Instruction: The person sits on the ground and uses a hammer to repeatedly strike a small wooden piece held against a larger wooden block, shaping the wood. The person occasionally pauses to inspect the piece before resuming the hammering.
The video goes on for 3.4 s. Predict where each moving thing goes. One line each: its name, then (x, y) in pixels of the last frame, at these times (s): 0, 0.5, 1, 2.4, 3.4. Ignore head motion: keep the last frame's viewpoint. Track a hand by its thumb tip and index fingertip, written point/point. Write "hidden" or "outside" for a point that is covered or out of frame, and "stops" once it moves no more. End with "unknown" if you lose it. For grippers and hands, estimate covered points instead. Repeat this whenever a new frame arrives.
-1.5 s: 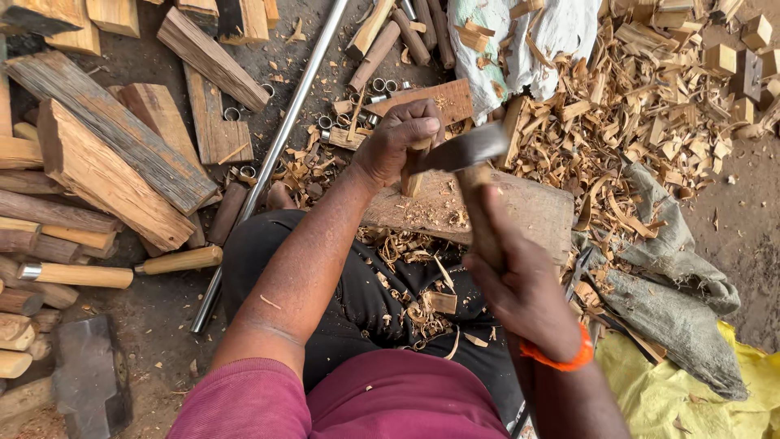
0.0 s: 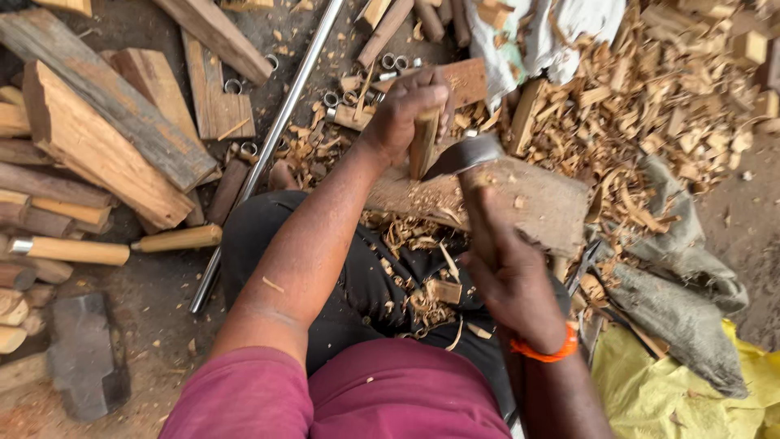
adze hammer with wooden handle: (474, 183) (487, 182) (517, 177) (477, 190) (495, 187)
left hand: (442, 97)/(436, 108) (446, 98)/(439, 107) (451, 104)/(440, 111) (429, 77)/(435, 107) (446, 99)/(435, 118)
right hand: (470, 259)/(492, 189) (477, 261)/(506, 188) (494, 262)/(533, 192) (473, 262)/(493, 194) (481, 267)/(506, 199)

